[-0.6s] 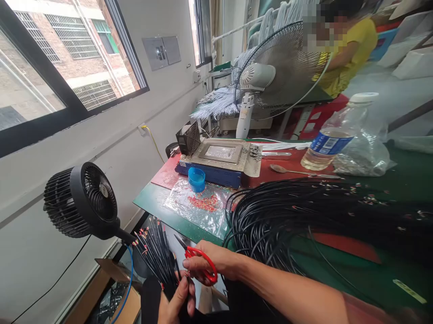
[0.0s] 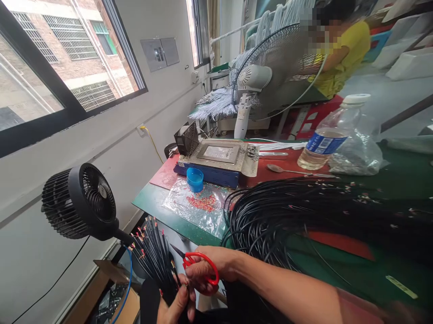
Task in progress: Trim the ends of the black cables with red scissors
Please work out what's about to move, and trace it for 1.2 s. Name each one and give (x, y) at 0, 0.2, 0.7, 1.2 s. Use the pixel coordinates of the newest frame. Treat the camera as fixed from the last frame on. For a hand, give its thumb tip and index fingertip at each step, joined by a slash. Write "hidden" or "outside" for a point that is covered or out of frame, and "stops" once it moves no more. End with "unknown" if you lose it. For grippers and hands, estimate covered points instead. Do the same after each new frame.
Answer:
red-handled scissors: (195, 265) (195, 266) (195, 260) (194, 257)
left hand: (185, 285)/(186, 282) (183, 284)/(185, 285) (181, 275)/(187, 285) (176, 271)/(181, 276)
right hand: (187, 274)/(197, 283) (185, 276)/(197, 284) (183, 269)/(197, 278) (182, 265)/(193, 271)

